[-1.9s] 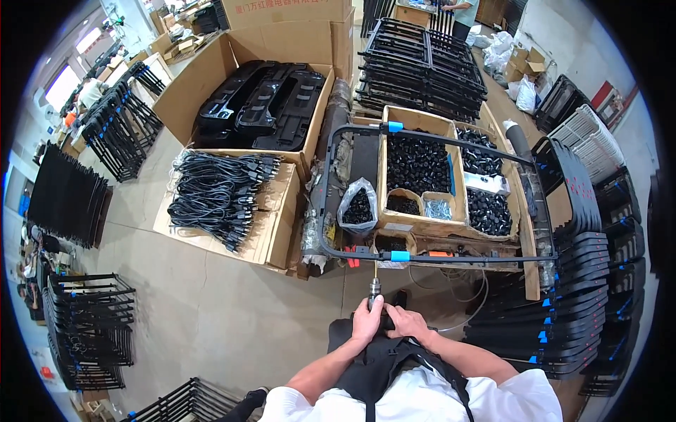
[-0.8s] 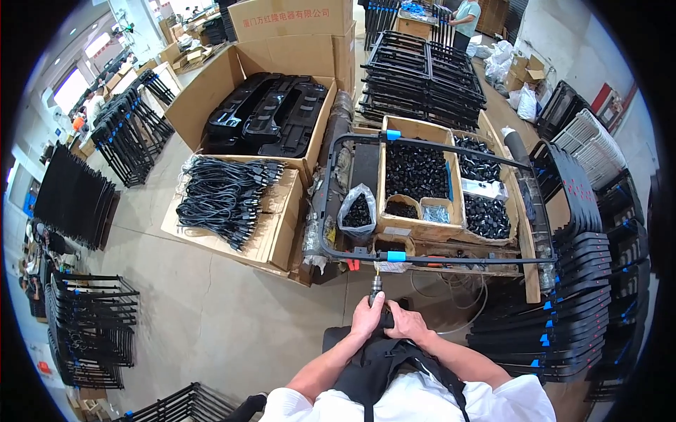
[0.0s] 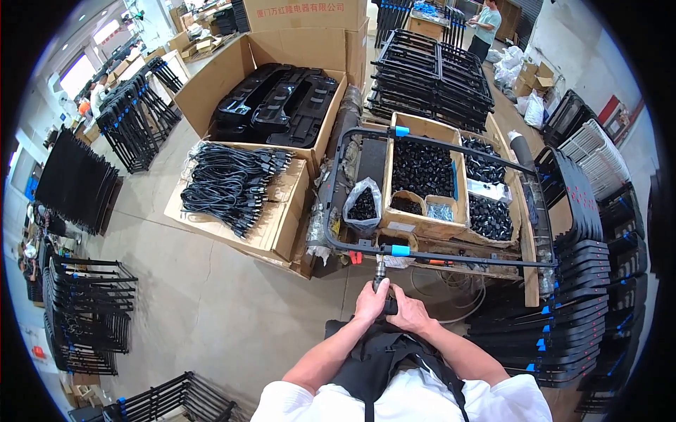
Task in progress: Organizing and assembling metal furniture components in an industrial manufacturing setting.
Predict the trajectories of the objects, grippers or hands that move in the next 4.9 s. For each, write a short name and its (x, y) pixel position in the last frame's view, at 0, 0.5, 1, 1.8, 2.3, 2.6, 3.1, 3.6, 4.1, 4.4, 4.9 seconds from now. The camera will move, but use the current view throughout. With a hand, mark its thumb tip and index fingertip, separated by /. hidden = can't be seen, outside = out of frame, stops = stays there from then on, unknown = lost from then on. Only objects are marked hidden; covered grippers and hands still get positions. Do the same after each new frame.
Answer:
pneumatic drill: (381, 285) (380, 286) (380, 290) (396, 292) (403, 292) (412, 289) (417, 292) (418, 286) (411, 294) (427, 307) (511, 268)
black metal tube frame with blue clips: (441, 256) (441, 256) (441, 256) (441, 256) (441, 256) (441, 256) (441, 256) (441, 256) (441, 256) (441, 256) (479, 267)
left hand: (387, 280)/(378, 286) (386, 281)/(379, 287) (386, 287)/(379, 294) (396, 291)/(391, 296) (392, 287)/(386, 292) (383, 283)/(379, 290) (375, 278)/(375, 283) (383, 282)/(382, 289) (383, 293)/(383, 301) (395, 299)/(392, 306) (476, 251)/(474, 252)
right hand: (388, 318)/(394, 286) (388, 320)/(389, 298) (388, 325)/(388, 304) (398, 326)/(404, 299) (396, 323)/(405, 295) (391, 318)/(400, 290) (386, 315)/(389, 299) (393, 318)/(394, 304) (394, 328)/(396, 312) (407, 334)/(408, 313) (486, 290)/(496, 282)

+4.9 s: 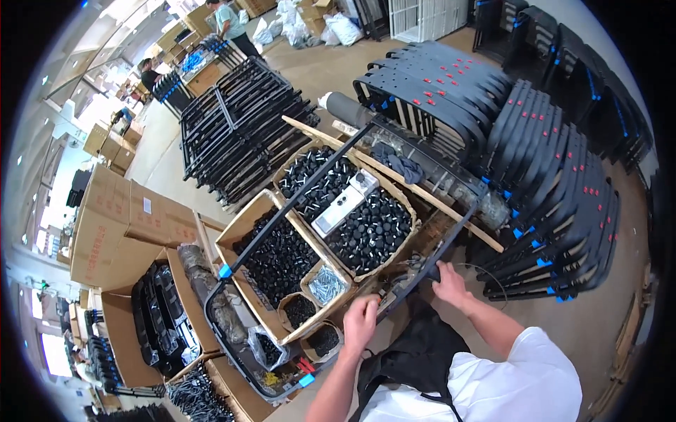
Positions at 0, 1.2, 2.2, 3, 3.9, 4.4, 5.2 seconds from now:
pneumatic drill: (429, 273) hidden (431, 240) stops
black metal tube frame with blue clips: (397, 299) (396, 311) (438, 243) (436, 235) (439, 252) stops
black screw-in foot: hidden (354, 221) (360, 119) (365, 111) (359, 121) stops
black screw-in foot: hidden hidden (384, 217) (485, 215) (483, 199) (484, 204) (487, 208)
left hand: (374, 303)/(376, 300) (363, 225)/(361, 225) (362, 129)/(359, 126) (367, 127)/(363, 119) (369, 127)/(366, 122) stops
right hand: (435, 285)/(439, 264) (394, 219)/(393, 213) (386, 218)/(381, 216) (485, 223)/(483, 212) (479, 202)/(486, 200) (479, 209)/(491, 204) (489, 220)/(497, 209)

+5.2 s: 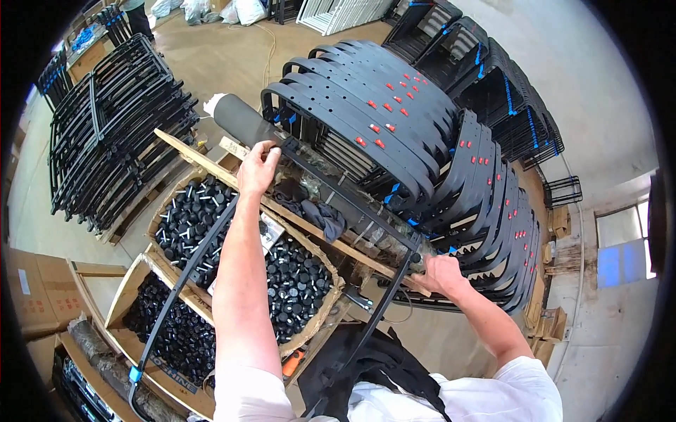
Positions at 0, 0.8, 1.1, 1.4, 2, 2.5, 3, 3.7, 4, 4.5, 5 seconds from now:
black metal tube frame with blue clips: (373, 322) (371, 320) (369, 323) (371, 321) (367, 324) (376, 319) (367, 337) (370, 332) (367, 333) (329, 380) (329, 380)
black threaded knob: hidden hidden hidden hidden hidden hidden hidden hidden (176, 223) (258, 323) (241, 383)
black threaded knob: hidden hidden hidden hidden hidden hidden hidden hidden hidden (262, 331) (191, 269)
left hand: (274, 151)/(272, 143) (270, 154)/(270, 141) (276, 154)/(268, 136) (278, 155)/(268, 135) (198, 150)/(185, 156) (253, 147)/(235, 148) (270, 158)/(262, 154) (198, 237)/(193, 224) (186, 230)/(176, 224) (255, 320)/(259, 310) (247, 385)/(236, 372)
right hand: (419, 273)/(427, 259) (428, 268)/(429, 263) (426, 270)/(427, 266) (411, 264)/(420, 255) (405, 258)/(419, 261) (408, 258)/(422, 261) (411, 254)/(424, 256) (413, 251)/(424, 252) (411, 251)/(423, 251) (263, 339)/(248, 322) (204, 279)/(189, 276)

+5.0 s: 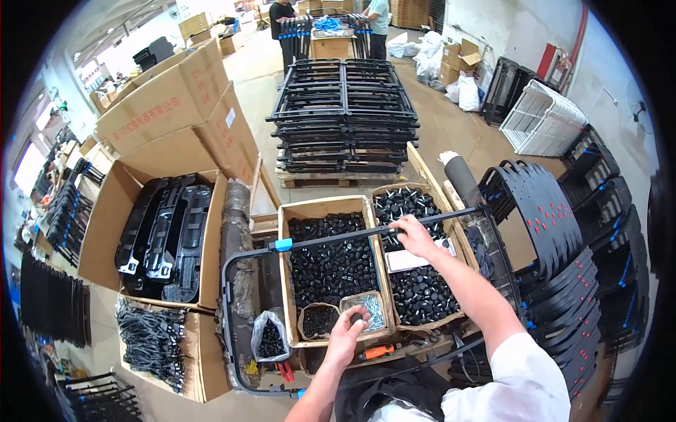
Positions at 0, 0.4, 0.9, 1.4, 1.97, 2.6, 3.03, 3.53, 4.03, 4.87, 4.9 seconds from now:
black threaded knob: (357, 318) (369, 358) (384, 376) (408, 360) (415, 372) (411, 371) (412, 370) (411, 369) stops
black threaded knob: (397, 226) (373, 219) (369, 216) stops
left hand: (362, 322)/(362, 308) (375, 360)/(372, 348) (388, 378)/(383, 367) (411, 367)/(407, 353) (424, 386)/(424, 371) (413, 379)/(416, 365) (421, 373)/(417, 363) (418, 370)/(419, 359) (417, 369)/(418, 359) (418, 369)/(410, 358) (418, 368)/(409, 358)
right hand: (399, 238)/(391, 229) (378, 224)/(373, 221) (367, 217)/(375, 216) (367, 221)/(367, 217) (366, 223)/(364, 219) (371, 222)/(366, 218) (365, 219)/(370, 212) (373, 222)/(374, 208) (363, 222)/(373, 213) stops

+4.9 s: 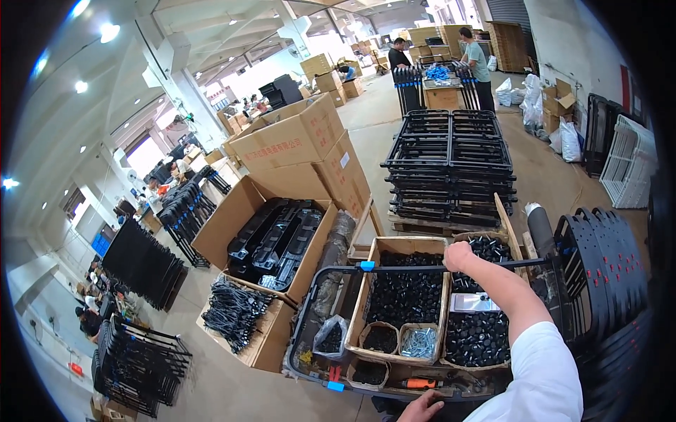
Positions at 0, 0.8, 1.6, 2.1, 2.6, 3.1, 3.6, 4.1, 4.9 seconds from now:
black metal tube frame with blue clips: (440, 399) (440, 399) (440, 399) (440, 399) (440, 399) (440, 399) (440, 399) (440, 399) (412, 397)
left hand: (442, 404)/(440, 393) (446, 400)/(447, 395) (446, 398)/(449, 393) (445, 405)/(446, 395) (444, 400)/(447, 395) (447, 403)/(445, 394) (438, 408)/(447, 397) (438, 404)/(441, 386) (378, 384)/(383, 380)
right hand: (443, 264)/(453, 259) (446, 263)/(454, 259) (460, 269)/(461, 262) (459, 265)/(458, 260) (460, 267)/(460, 263) (460, 267)/(461, 265) (453, 271)/(452, 265) (450, 282)/(452, 272) (449, 395)/(464, 396)

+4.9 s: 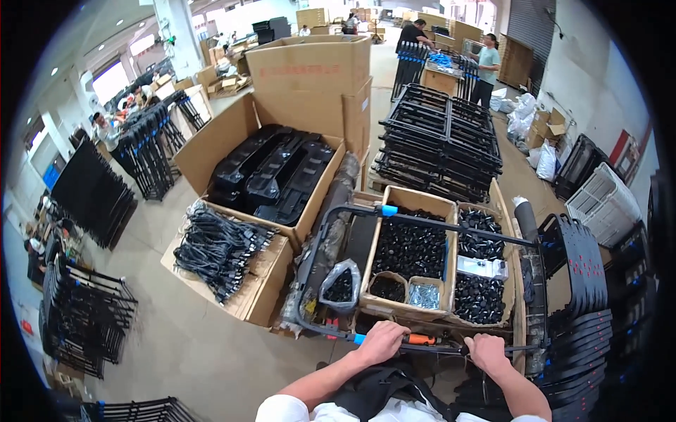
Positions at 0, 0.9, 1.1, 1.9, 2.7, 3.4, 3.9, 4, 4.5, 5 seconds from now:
black metal tube frame with blue clips: (433, 349) (406, 345) (413, 345) (413, 345) (419, 349) (427, 351) (422, 348) stops
black elastic cord: hidden hidden hidden hidden hidden (189, 273) (189, 269) (183, 267) (161, 237) (138, 202)
left hand: (402, 337)/(407, 332) (328, 318)/(331, 315) (333, 318)/(334, 317) (336, 318)/(335, 318) (257, 272)/(257, 268) (202, 266)/(196, 275) (200, 266)/(195, 275) (195, 265)/(194, 274) (156, 233)/(155, 232) (131, 193)/(145, 184)
right hand: (464, 347)/(475, 348) (476, 356)/(477, 355) (476, 357)/(478, 357) (470, 355)/(472, 355) (476, 351)/(475, 350) (467, 357)/(476, 347) (465, 353)/(474, 343) stops

